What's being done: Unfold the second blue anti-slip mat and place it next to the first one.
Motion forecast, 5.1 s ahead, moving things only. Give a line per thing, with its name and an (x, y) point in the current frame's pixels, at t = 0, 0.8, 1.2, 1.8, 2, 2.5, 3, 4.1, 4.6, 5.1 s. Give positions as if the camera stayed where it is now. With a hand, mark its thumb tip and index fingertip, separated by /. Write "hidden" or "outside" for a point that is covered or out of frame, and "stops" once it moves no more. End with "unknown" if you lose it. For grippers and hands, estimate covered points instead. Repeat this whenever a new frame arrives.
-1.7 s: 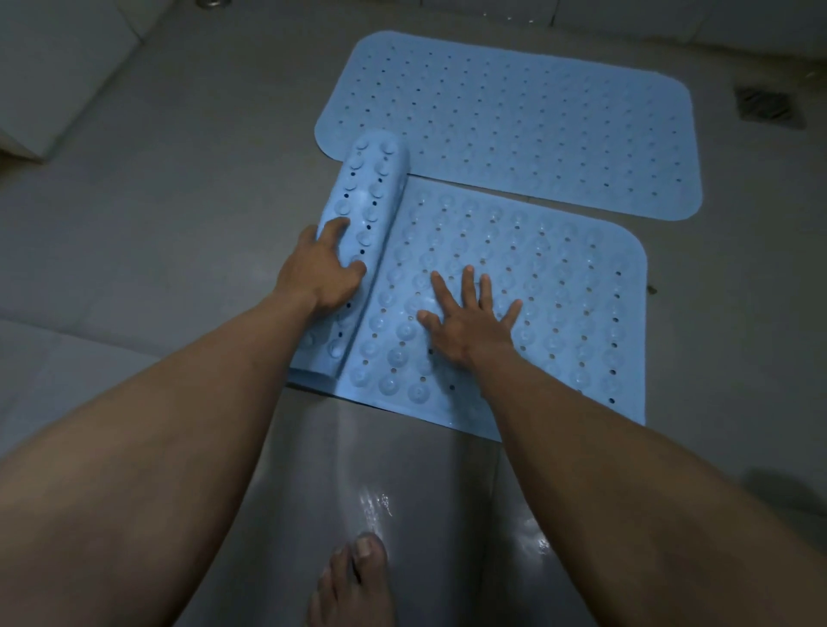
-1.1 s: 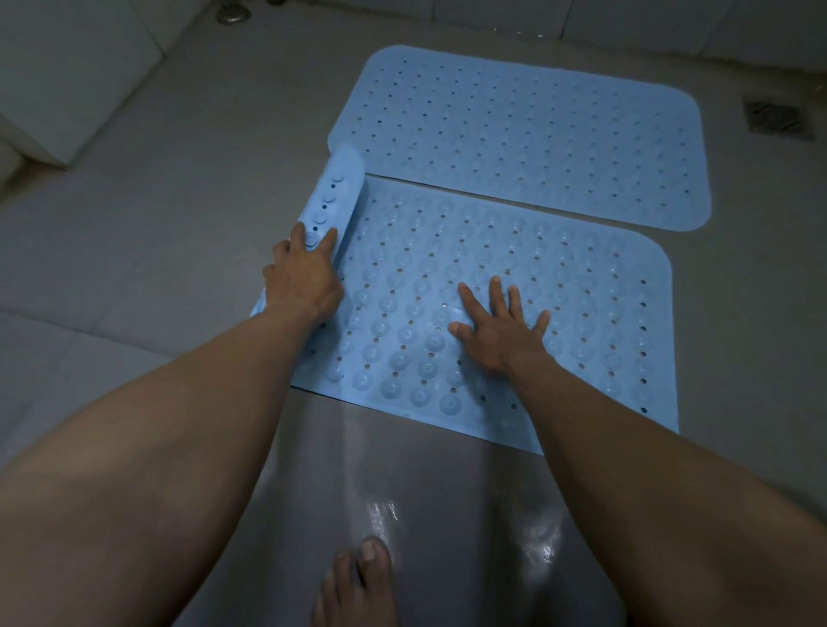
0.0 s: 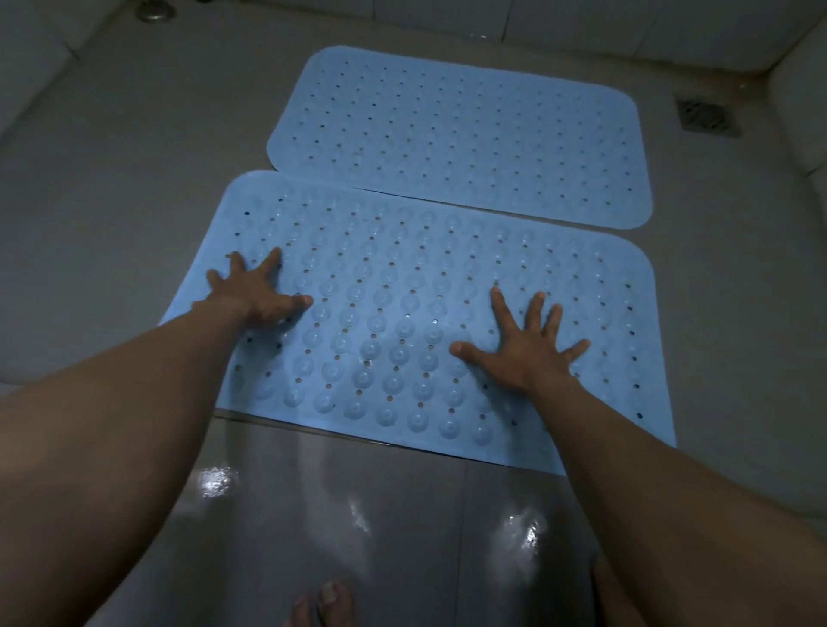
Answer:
blue anti-slip mat: (426, 310) (442, 313) (443, 314) (444, 316) (442, 317) (440, 315) (433, 316) (442, 296) stops
left hand: (312, 298)/(274, 249) (332, 300)/(284, 250) (328, 301)/(284, 253) (329, 304)/(284, 255) (329, 304)/(285, 256) (329, 301)/(284, 256) (295, 257)/(276, 243) (304, 222)/(295, 192) (308, 225)/(298, 196) (436, 235)/(428, 204)
right hand: (453, 342)/(501, 290) (470, 341)/(511, 289) (475, 342)/(514, 290) (480, 345)/(518, 293) (481, 345)/(518, 291) (482, 344)/(519, 290) (435, 266)/(460, 237) (339, 218)/(343, 190) (349, 216)/(357, 194) (498, 242)/(507, 225)

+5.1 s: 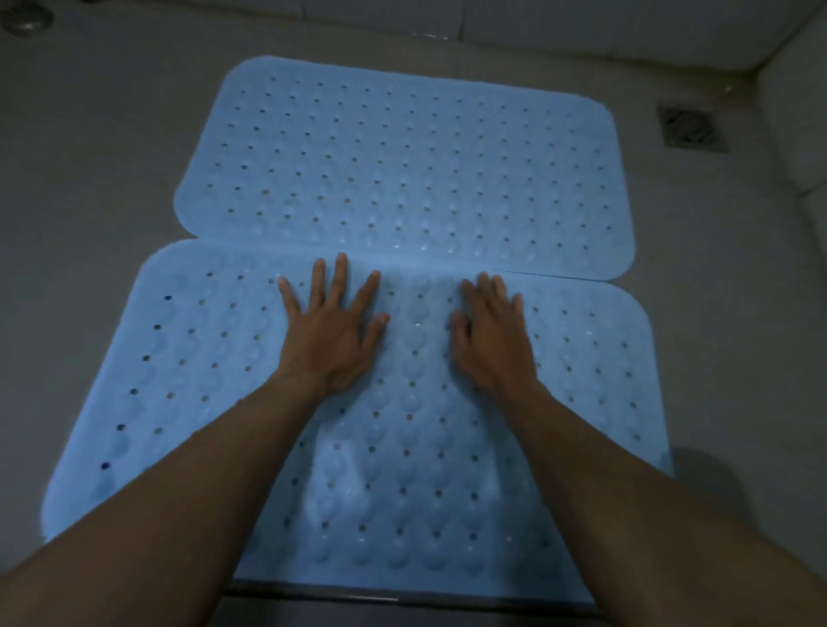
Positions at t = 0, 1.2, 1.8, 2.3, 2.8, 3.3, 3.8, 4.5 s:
left hand: (382, 316)/(372, 272) (470, 315)/(449, 268) (222, 433)/(207, 373) (231, 452)/(204, 384) (253, 436)/(227, 372) (501, 467)/(468, 396) (508, 465)/(471, 391) unknown
right hand: (457, 315)/(468, 287) (536, 315)/(559, 279) (263, 444)/(320, 379) (263, 451)/(321, 387) (322, 448)/(345, 392) (548, 460)/(571, 413) (548, 457)/(579, 408) outside

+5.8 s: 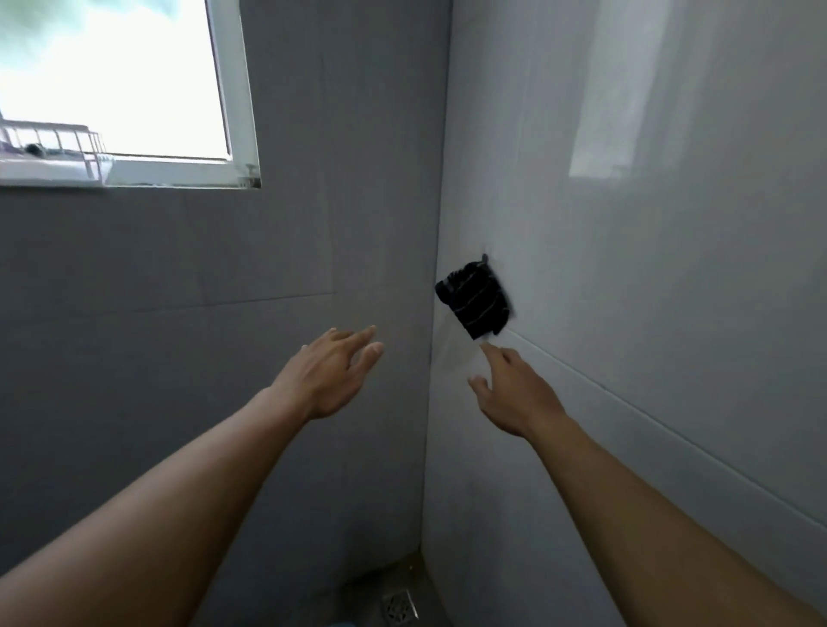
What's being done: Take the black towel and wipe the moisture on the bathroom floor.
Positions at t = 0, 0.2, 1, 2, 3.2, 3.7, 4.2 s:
black striped towel: (476, 300) (476, 300) (470, 296) (280, 351) (162, 537) outside outside
left hand: (378, 344)/(372, 324) (412, 309)/(405, 293) (453, 280)/(459, 270) (225, 309)/(230, 312) (116, 540)/(120, 544) outside outside
right hand: (472, 373)/(484, 342) (490, 341)/(501, 313) (493, 287)/(492, 279) (345, 324)/(343, 323) (203, 513)/(200, 518) (208, 612)/(203, 615) outside

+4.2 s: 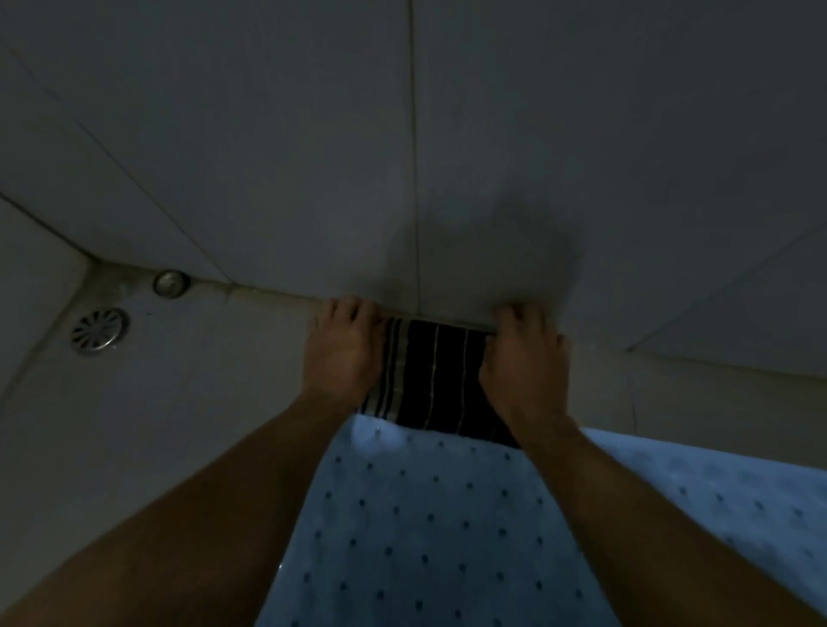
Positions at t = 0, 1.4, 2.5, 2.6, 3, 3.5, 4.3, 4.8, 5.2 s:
black striped towel: (433, 378) (521, 383) (592, 393) (591, 397) (642, 406) (737, 418) outside outside outside
left hand: (376, 330)/(376, 329) (500, 372)/(481, 330) (570, 381)/(544, 339) (567, 383)/(538, 340) (623, 393)/(591, 349) (735, 416)/(678, 368) outside/(825, 400) outside outside
right hand: (500, 359)/(504, 329) (545, 383)/(560, 347) (614, 400)/(633, 361) (613, 405)/(634, 363) (668, 415)/(693, 373) (764, 425)/(795, 387) outside outside outside

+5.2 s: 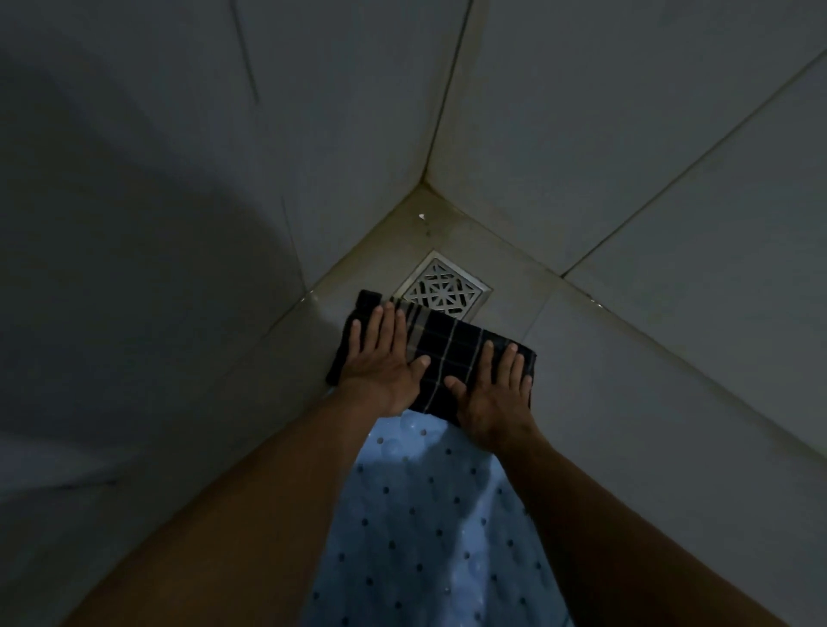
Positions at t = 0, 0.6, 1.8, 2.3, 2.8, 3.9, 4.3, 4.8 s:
black striped towel: (435, 359) (458, 356) (500, 340) (516, 350) (569, 373) (662, 448) (670, 465) (713, 483)
left hand: (421, 354)/(396, 309) (450, 355)/(407, 316) (498, 341)/(447, 325) (515, 355)/(463, 343) (570, 381)/(521, 381) (672, 457)/(621, 457) (678, 477)/(629, 472) (732, 500)/(683, 501)
right hand: (450, 374)/(491, 343) (477, 358)/(498, 315) (521, 326)/(516, 285) (535, 338)/(520, 296) (582, 356)/(560, 319) (679, 443)/(651, 396) (693, 460)/(662, 413) (728, 473)/(694, 424)

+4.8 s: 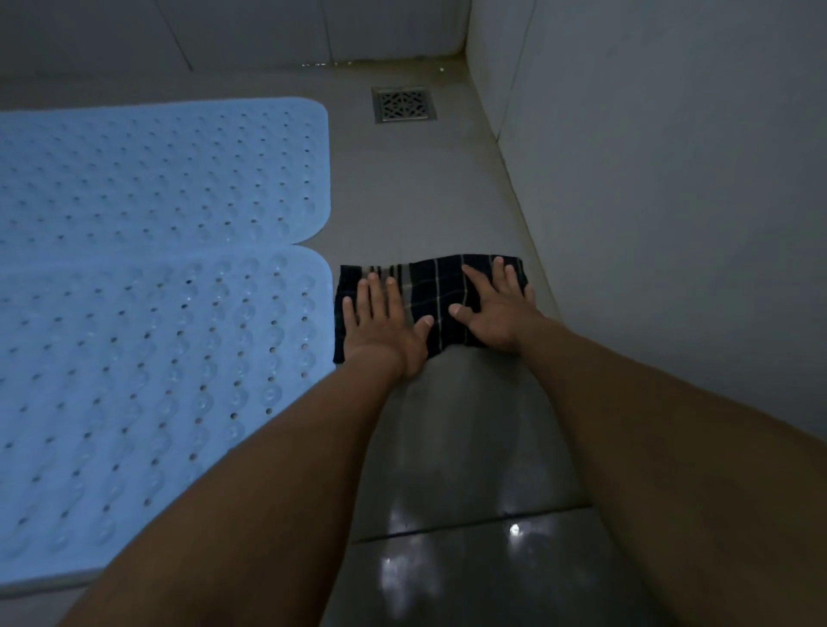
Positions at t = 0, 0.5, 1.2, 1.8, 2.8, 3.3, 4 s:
black striped towel: (433, 305) (447, 389) (444, 438) (429, 543) (382, 616) outside outside
left hand: (427, 313)/(387, 276) (441, 399)/(395, 349) (408, 488)/(406, 431) (387, 574)/(375, 530) (350, 624)/(315, 546) outside/(238, 573) outside/(7, 622)
right hand: (451, 306)/(467, 265) (472, 400)/(487, 354) (492, 458)/(484, 402) (474, 546)/(471, 506) (416, 599)/(422, 521) outside/(356, 555) outside/(141, 597)

